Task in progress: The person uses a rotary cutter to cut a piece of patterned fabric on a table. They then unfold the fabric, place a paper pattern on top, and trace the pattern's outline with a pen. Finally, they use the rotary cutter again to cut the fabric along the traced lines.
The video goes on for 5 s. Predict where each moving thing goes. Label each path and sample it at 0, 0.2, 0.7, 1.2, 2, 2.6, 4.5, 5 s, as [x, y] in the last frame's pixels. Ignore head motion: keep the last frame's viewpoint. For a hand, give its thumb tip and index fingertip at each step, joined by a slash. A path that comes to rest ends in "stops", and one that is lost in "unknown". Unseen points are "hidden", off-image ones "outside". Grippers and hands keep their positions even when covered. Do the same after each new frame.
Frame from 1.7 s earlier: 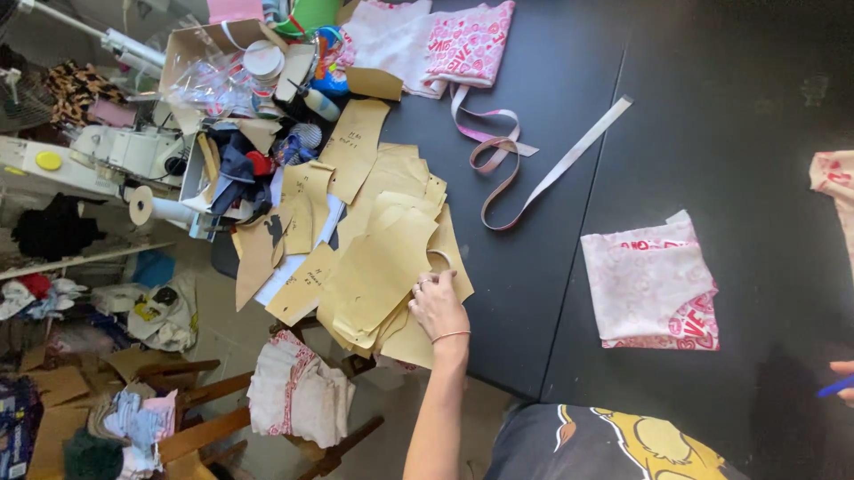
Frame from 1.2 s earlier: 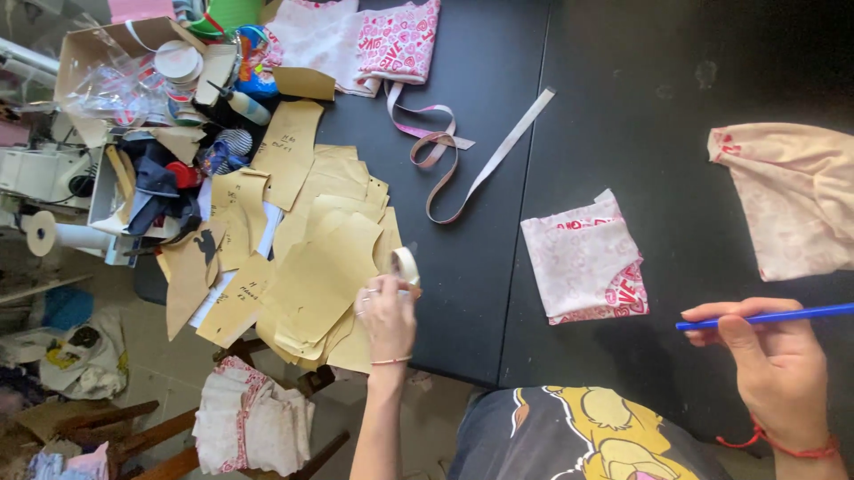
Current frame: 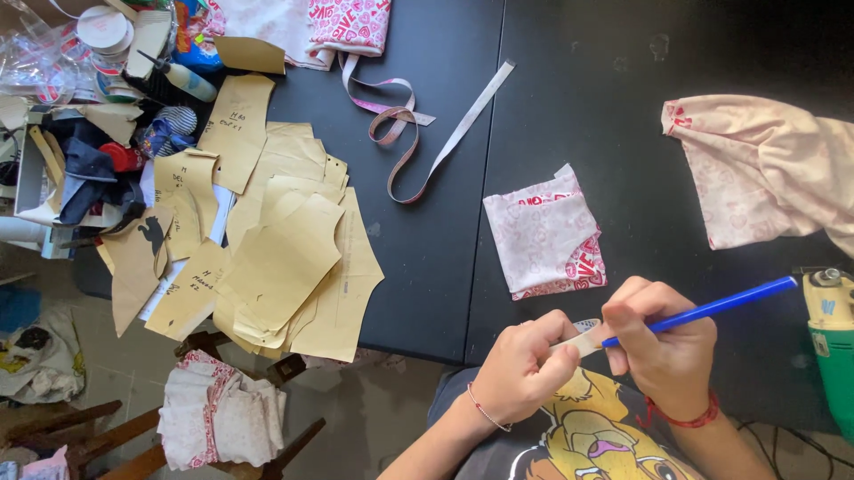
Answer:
small cut piece of heart-print fabric: [543, 236] [543, 236] [543, 236] [543, 236] [543, 236] [543, 236] outside [343, 10]
blue pen: [701, 312] [696, 314] [699, 314] [676, 348] [607, 339] [595, 344] hidden [666, 253]
roll of masking tape: [582, 337] [580, 336] [582, 337] [555, 309] [532, 301] [515, 296] [431, 263] [431, 263]
left hand: [574, 347]/[568, 358] [576, 348]/[563, 362] [576, 352]/[565, 363] [552, 324]/[551, 335] [526, 308]/[535, 288] [540, 300]/[534, 301] outside/[290, 11] [546, 206]/[544, 190]
right hand: [606, 309]/[614, 333] [599, 310]/[612, 333] [599, 308]/[612, 332] [593, 311]/[578, 292] [556, 306]/[549, 298] [559, 302]/[559, 302] [592, 273]/[596, 272] [641, 256]/[632, 257]

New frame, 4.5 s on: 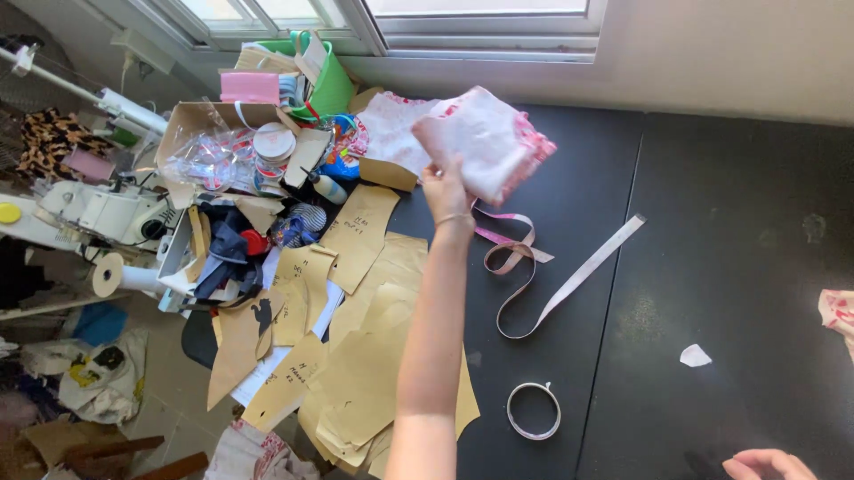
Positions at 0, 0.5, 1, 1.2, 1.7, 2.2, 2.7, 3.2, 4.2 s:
blue pen: hidden [831, 468] outside [738, 479] [575, 359] [548, 338] stops
large heart-print fabric: [839, 317] [839, 317] [839, 317] [839, 317] [839, 317] [839, 317] [839, 317] outside outside
left hand: [458, 155]/[444, 161] [685, 388]/[684, 371] [682, 366]/[691, 366] [648, 438]/[618, 438] outside [431, 435]/[432, 434] outside outside [708, 335]/[693, 323]
right hand: [728, 466]/[732, 465] [801, 469]/[783, 461] outside outside [571, 409]/[562, 381] [642, 444]/[637, 414] outside outside outside

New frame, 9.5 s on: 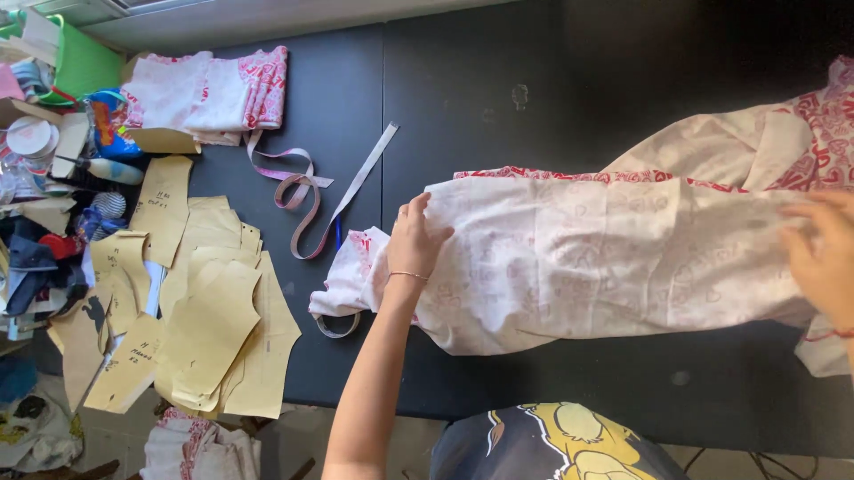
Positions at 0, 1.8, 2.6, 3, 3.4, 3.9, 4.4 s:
large heart-print fabric: [627, 247] [646, 241] [677, 237] [636, 253] [631, 270] [635, 277] [639, 275]
left hand: [449, 232]/[427, 197] [472, 187]/[457, 168] unknown
right hand: [788, 231]/[784, 211] [801, 209]/[813, 209] [765, 264]/[773, 265] [717, 271]/[715, 270] [725, 343]/[741, 343] [725, 365]/[727, 365] [716, 340]/[723, 332]

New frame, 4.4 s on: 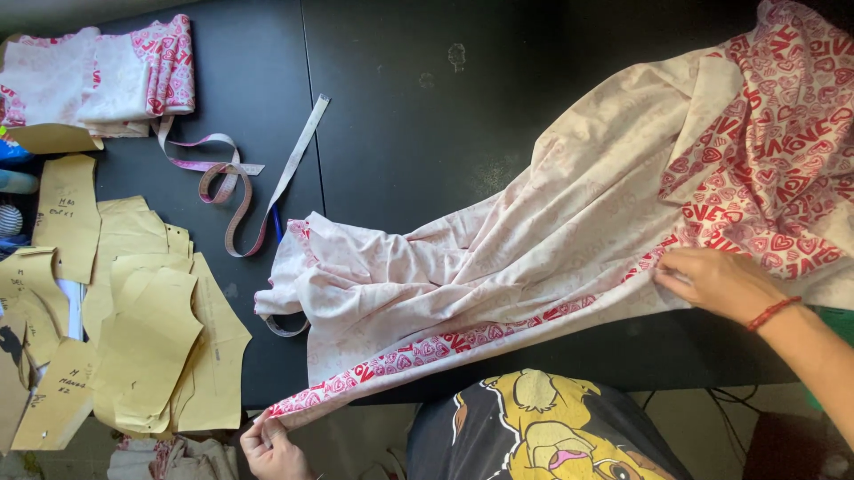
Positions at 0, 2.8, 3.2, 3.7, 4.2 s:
roll of masking tape: [286, 321] [286, 321] [286, 321] [249, 321] [252, 333]
large heart-print fabric: [587, 227] [524, 163] [516, 190] [505, 197] [495, 203]
left hand: [266, 416]/[269, 417] [302, 369]/[314, 365] [299, 357]/[299, 348] [266, 328]/[263, 309] [311, 352]/[299, 359]
right hand: [663, 282]/[668, 273] [754, 314]/[746, 299] [735, 308]/[747, 294] unknown

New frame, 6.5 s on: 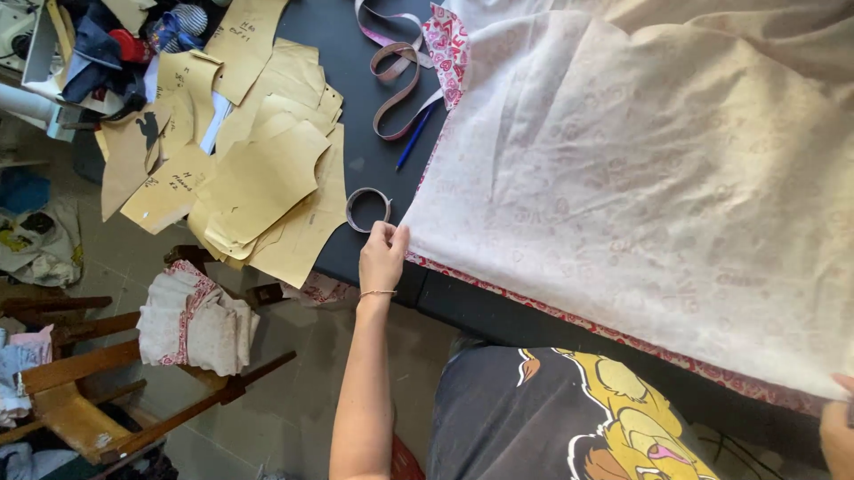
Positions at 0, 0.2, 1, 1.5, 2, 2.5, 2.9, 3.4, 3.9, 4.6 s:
blue pen: [415, 136] [415, 136] [415, 136] [415, 136] [415, 136] [415, 136] [415, 136] [415, 136] [415, 136] [374, 144]
large heart-print fabric: [640, 187] [641, 183] [657, 188] [659, 177] [643, 200] [634, 196] [652, 186] [592, 150] stops
left hand: [404, 228]/[398, 242] [408, 239]/[399, 246] [409, 251]/[401, 254] [560, 126]/[564, 100] [559, 92]/[559, 64] [556, 88]/[559, 61] [609, 177]/[623, 146] [532, 239]/[512, 201] [426, 272]/[400, 245] [282, 227]/[267, 202]
right hand: [837, 406]/[831, 371] [810, 401]/[795, 377] [837, 436]/[804, 403] outside outside outside [604, 191]/[628, 152] [680, 281]/[730, 245] [553, 263]/[546, 244] [351, 138]/[339, 136]

